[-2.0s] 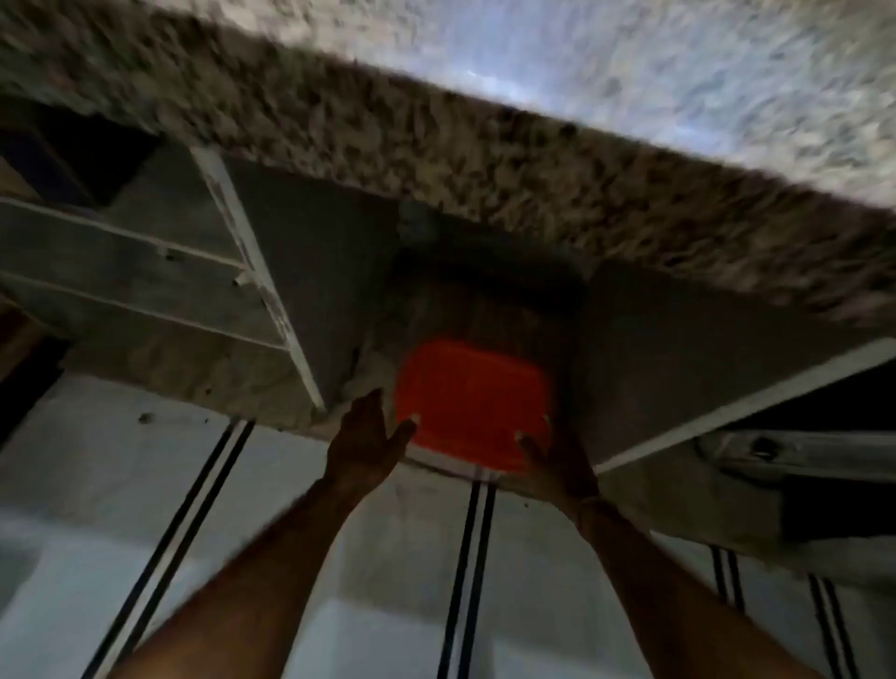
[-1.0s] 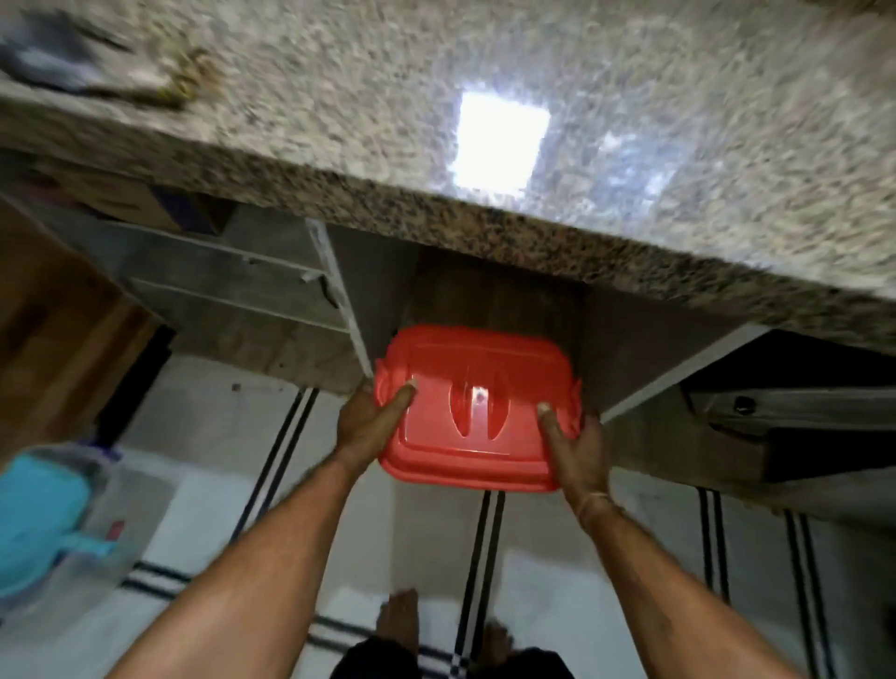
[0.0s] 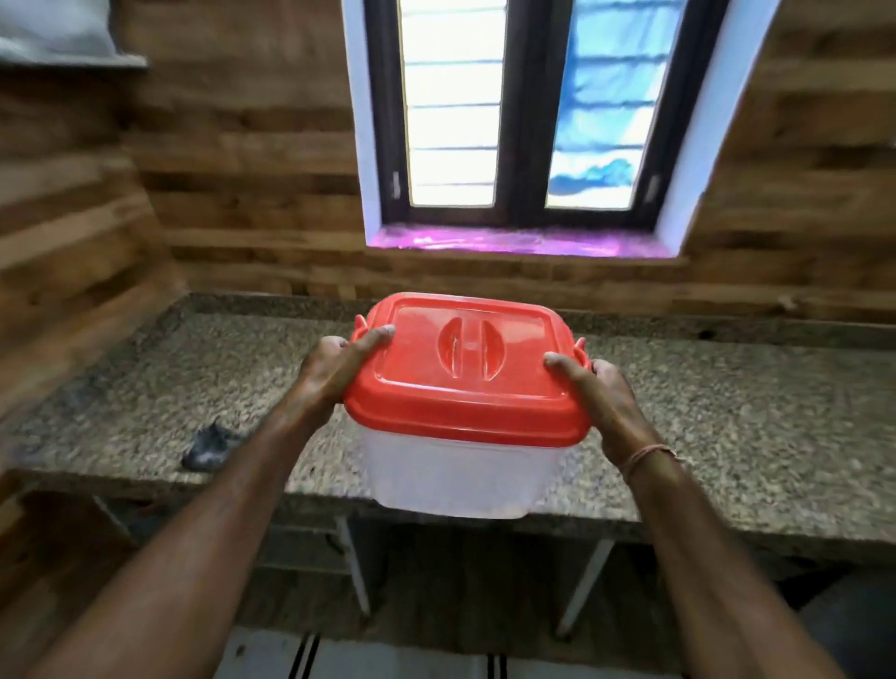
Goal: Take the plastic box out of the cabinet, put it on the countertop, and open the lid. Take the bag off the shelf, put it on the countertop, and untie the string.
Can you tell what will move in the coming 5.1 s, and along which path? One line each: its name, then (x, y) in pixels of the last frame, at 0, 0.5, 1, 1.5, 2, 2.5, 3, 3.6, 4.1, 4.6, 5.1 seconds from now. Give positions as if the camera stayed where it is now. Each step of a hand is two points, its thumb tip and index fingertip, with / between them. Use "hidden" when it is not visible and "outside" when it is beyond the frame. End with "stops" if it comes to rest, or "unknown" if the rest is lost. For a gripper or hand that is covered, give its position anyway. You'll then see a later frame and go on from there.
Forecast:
clear plastic box: (462, 451) (547, 380) (556, 385) (567, 350) stops
red plastic lid: (470, 361) (551, 320) (561, 333) (554, 336) (557, 332) (555, 329) (560, 316) (722, 360) (680, 400) (675, 407) (676, 380)
left hand: (391, 326)/(378, 366) (500, 293)/(479, 325) (486, 305)/(489, 342) (510, 309)/(476, 307) (511, 308)/(478, 307) (514, 307)/(493, 319) (498, 278)/(500, 316) (574, 333)/(548, 337) (570, 332)/(552, 342) (568, 331)/(552, 341) (564, 325)/(546, 321)
right hand: (545, 356)/(552, 370) (607, 311)/(611, 324) (630, 310)/(618, 349) (635, 319)/(620, 352) (622, 321)/(619, 345) (610, 324)/(631, 329) (616, 310)/(640, 310) (772, 372)/(785, 387) (728, 408)/(735, 406) (729, 419)/(741, 412) (689, 344)/(700, 336)

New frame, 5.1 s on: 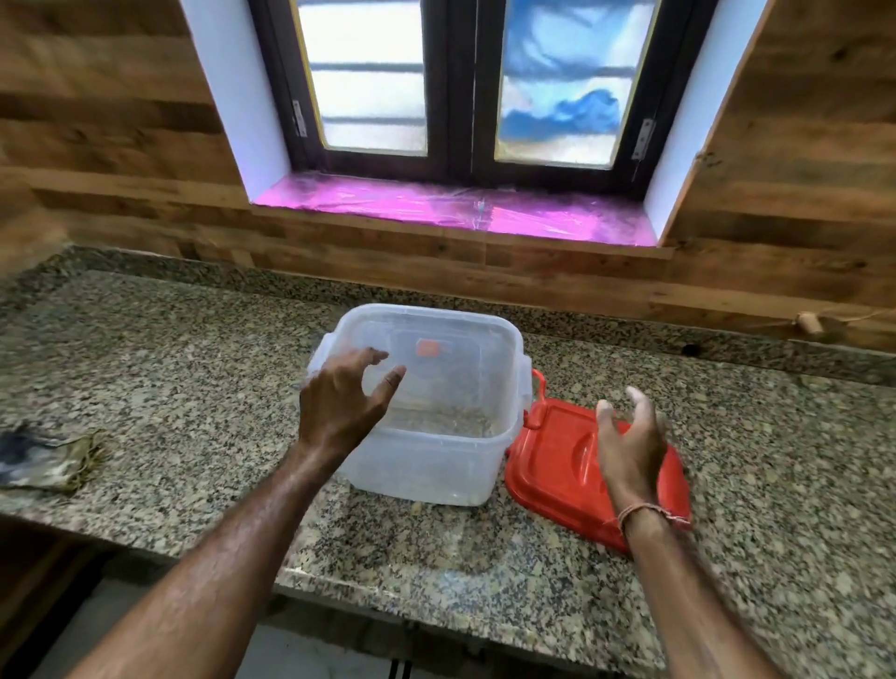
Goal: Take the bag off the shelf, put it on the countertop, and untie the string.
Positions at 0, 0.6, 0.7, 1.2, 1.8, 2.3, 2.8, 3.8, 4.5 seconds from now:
white plastic bag: hidden outside outside outside outside outside outside (152, 363) (180, 405)
left hand: (400, 367)/(383, 356) (114, 281)/(92, 259) (30, 245)/(5, 225) outside outside outside outside (69, 328)/(24, 347) (83, 412)/(70, 432)
right hand: (604, 402)/(628, 388) (207, 249)/(223, 235) (127, 209)/(150, 196) outside outside outside outside (203, 267)/(205, 269) (119, 398)/(114, 375)

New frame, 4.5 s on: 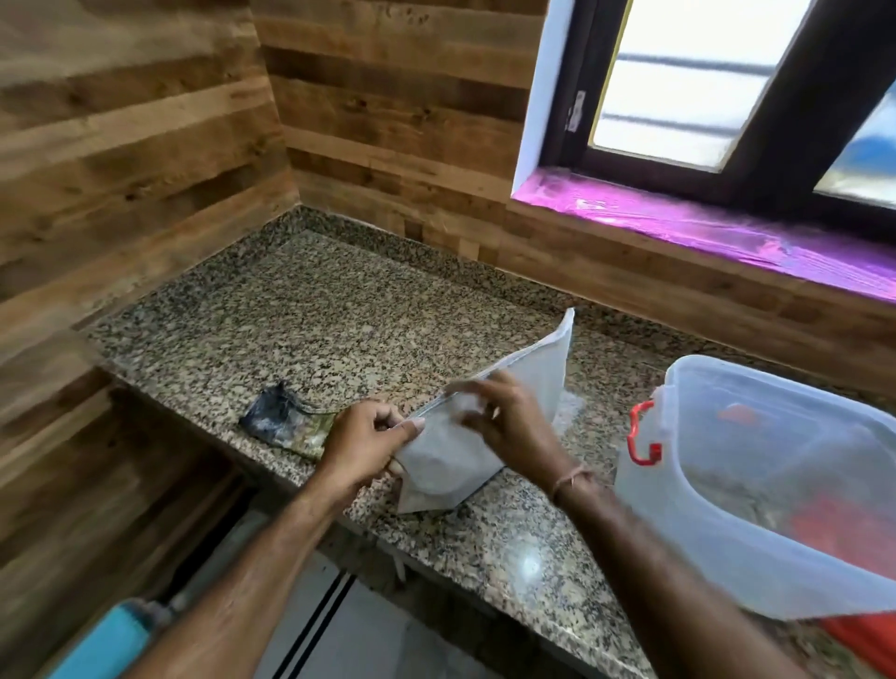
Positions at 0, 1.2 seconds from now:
white plastic bag: (483, 427) (501, 421)
left hand: (421, 423)/(403, 440) (385, 405)/(377, 408)
right hand: (457, 417)/(450, 389) (404, 425)/(412, 442)

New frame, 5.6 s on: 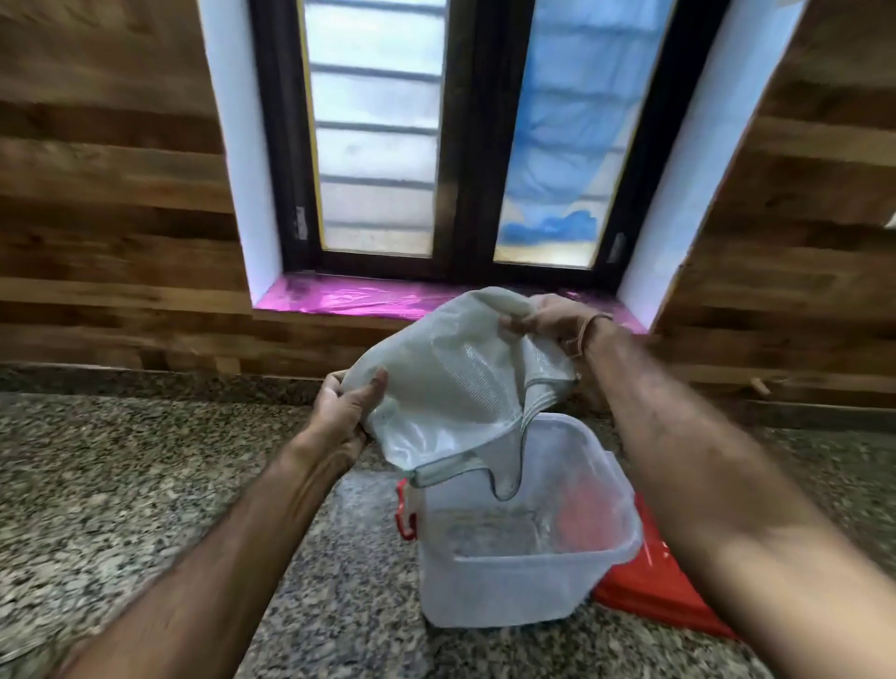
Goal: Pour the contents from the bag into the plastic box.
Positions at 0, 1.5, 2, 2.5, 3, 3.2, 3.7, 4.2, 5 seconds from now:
white plastic bag: (459, 385) (511, 451) (525, 457) (524, 467) (550, 475) (549, 474) (541, 464) stops
left hand: (383, 374)/(363, 376) (449, 441)/(420, 409) (455, 422)/(418, 404) (445, 427)/(435, 424) (553, 418)/(515, 412) (548, 415)/(522, 424) (530, 407)/(521, 420) (527, 415)/(522, 428) (524, 416)/(516, 427)
right hand: (490, 336)/(515, 344) (594, 377)/(583, 379) (623, 372)/(618, 369) (596, 399)/(605, 397) (587, 389)/(599, 390) (585, 384)/(596, 384) (616, 375)/(609, 363) (632, 348)/(601, 358) (647, 337)/(626, 335)

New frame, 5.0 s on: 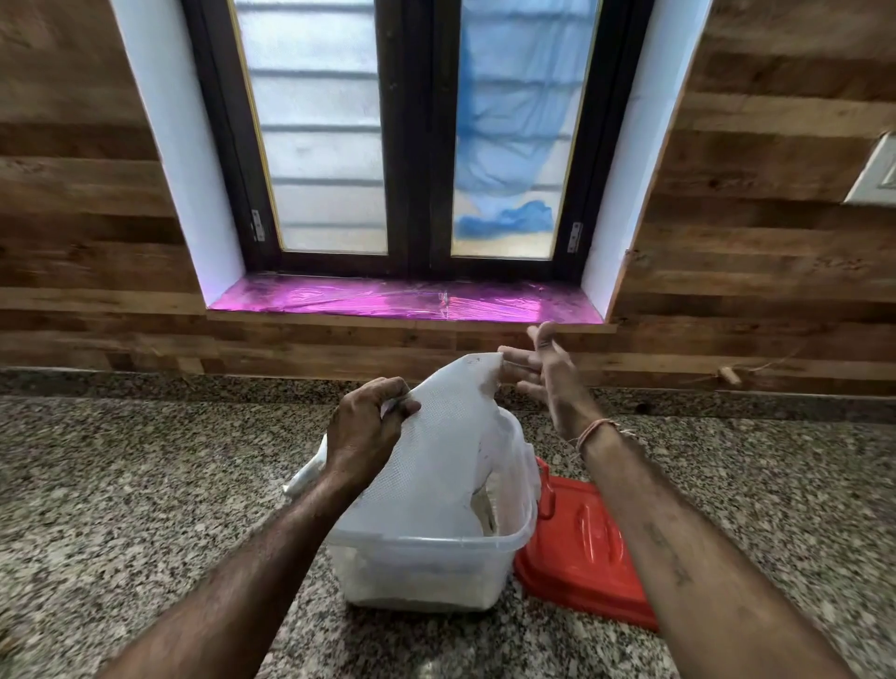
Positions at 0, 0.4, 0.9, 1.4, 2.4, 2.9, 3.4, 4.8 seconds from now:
left hand: (414, 402)/(401, 413) (415, 400)/(402, 412) (414, 401)/(404, 414) (431, 397)/(417, 397) (377, 402)/(376, 407) (372, 396)/(314, 356) (376, 404)/(320, 342) (365, 426)/(354, 405)
right hand: (535, 319)/(536, 320) (539, 319)/(557, 317) (524, 325)/(569, 316) (460, 391)/(468, 390) (490, 379)/(498, 387) (416, 377)/(430, 382) (412, 375)/(418, 380) (391, 386)/(396, 375)

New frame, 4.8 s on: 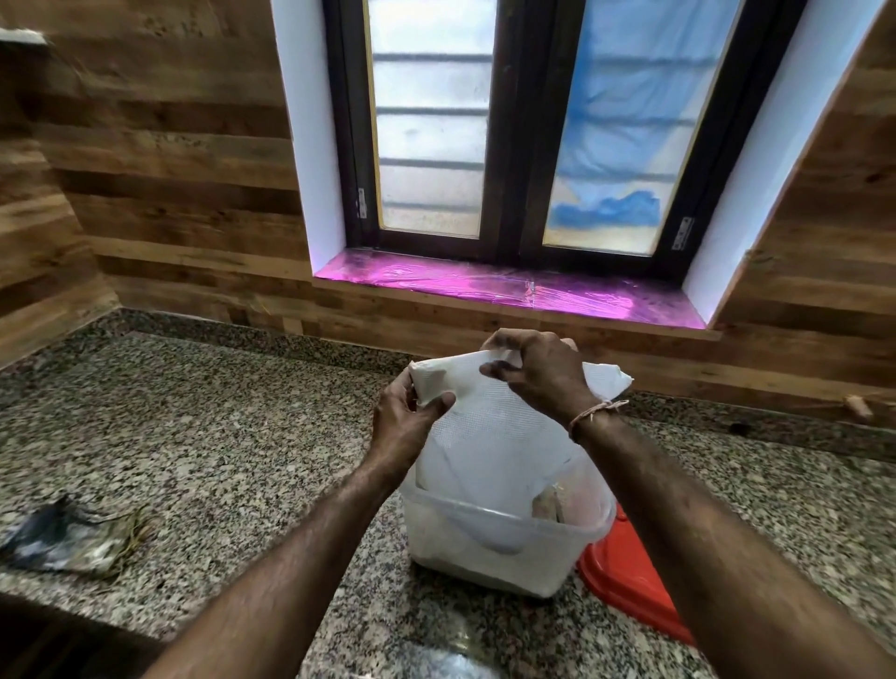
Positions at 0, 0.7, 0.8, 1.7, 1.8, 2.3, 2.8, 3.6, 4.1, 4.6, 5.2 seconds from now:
white plastic bag: (504, 441) (507, 444) (507, 443) (500, 437) (502, 434) (502, 440) (498, 439) (496, 434) (501, 423) (497, 416) (491, 409)
left hand: (453, 397)/(444, 376) (455, 408)/(444, 409) (456, 407)/(439, 416) (440, 371)/(435, 359) (445, 370)/(423, 338) (467, 387)/(436, 340) (435, 355)/(438, 348) (435, 362)/(421, 355) (430, 357)/(427, 351) (425, 364)/(418, 358) (412, 371)/(406, 362)
right hand: (482, 362)/(487, 352) (457, 360)/(464, 362) (468, 355)/(470, 356) (492, 359)/(499, 359) (494, 354)/(499, 357) (486, 363)/(488, 366) (491, 366)/(495, 366) (530, 376)/(548, 373) (582, 368)/(593, 363) (612, 358)/(596, 353) (583, 375)/(569, 376)

